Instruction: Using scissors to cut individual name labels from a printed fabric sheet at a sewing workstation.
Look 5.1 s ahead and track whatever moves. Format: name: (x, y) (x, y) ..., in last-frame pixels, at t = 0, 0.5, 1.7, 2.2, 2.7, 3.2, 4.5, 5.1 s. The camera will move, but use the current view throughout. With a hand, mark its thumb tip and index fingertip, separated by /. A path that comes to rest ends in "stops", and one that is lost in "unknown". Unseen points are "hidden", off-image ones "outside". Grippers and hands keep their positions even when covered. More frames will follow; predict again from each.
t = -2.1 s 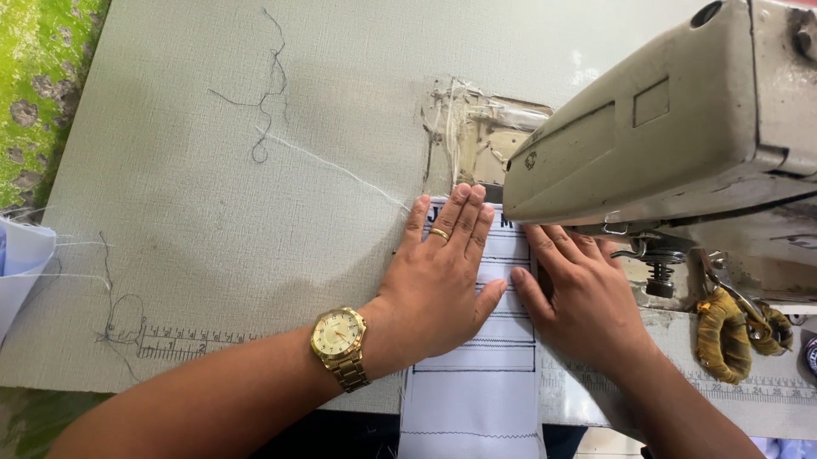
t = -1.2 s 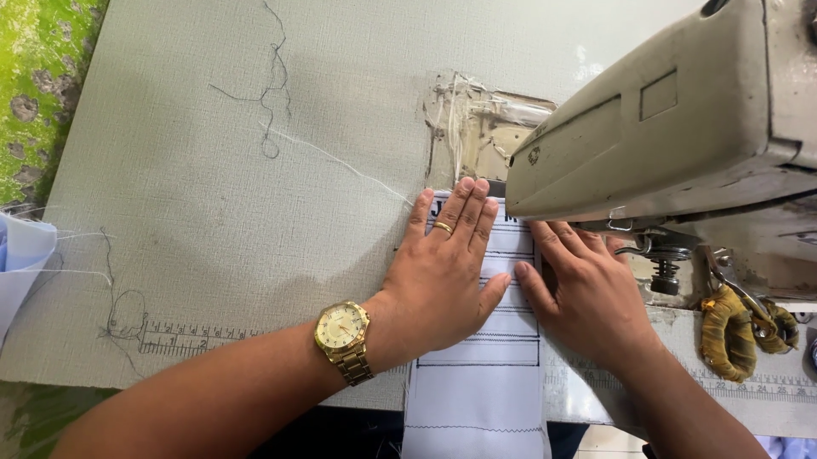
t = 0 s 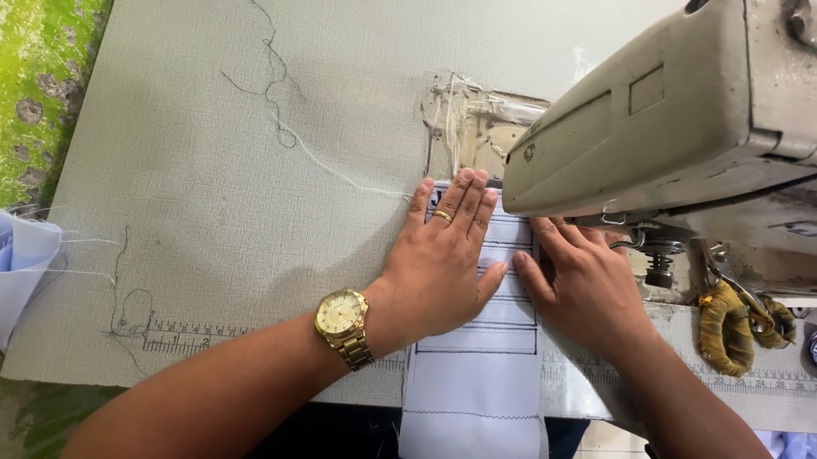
white fabric label strip with stitched boxes: (474, 323) (474, 323) (474, 322) (473, 321) (474, 320) (475, 318) (482, 319) (490, 310)
left hand: (507, 267)/(492, 191) (509, 266)/(493, 191) (507, 268)/(492, 193) (509, 267)/(493, 192) (509, 264)/(494, 189) (512, 261)/(495, 186) (484, 200)/(488, 199) (471, 202)/(447, 212)
right hand: (519, 259)/(526, 207) (520, 258)/(527, 206) (518, 261)/(528, 203) (520, 260)/(529, 205) (522, 258)/(530, 206) (523, 256)/(531, 209) (527, 255)/(532, 208) (553, 262)/(554, 236)

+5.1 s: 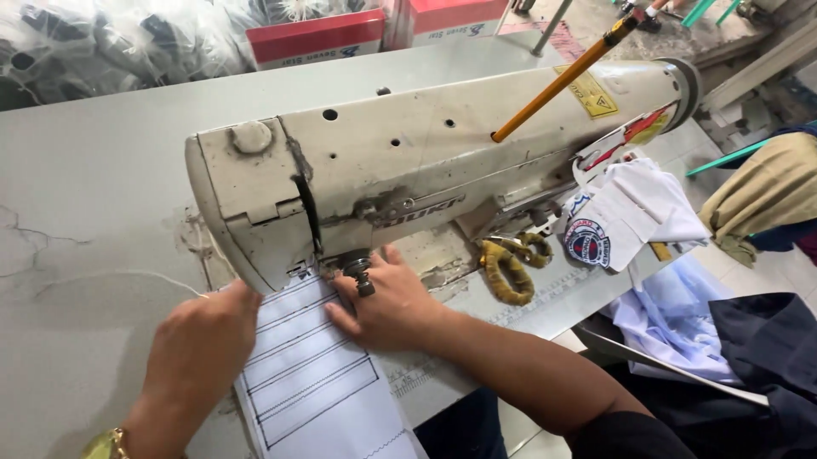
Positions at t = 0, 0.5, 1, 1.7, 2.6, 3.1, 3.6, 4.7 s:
white fabric label strip with stitched boxes: (313, 380) (304, 397) (290, 408) (287, 425) (294, 407) (296, 402) stops
left hand: (252, 301)/(239, 320) (300, 340)/(272, 294) (287, 354)/(259, 299) (279, 304)/(273, 309) (276, 340)/(255, 289) (288, 335)/(256, 284) stops

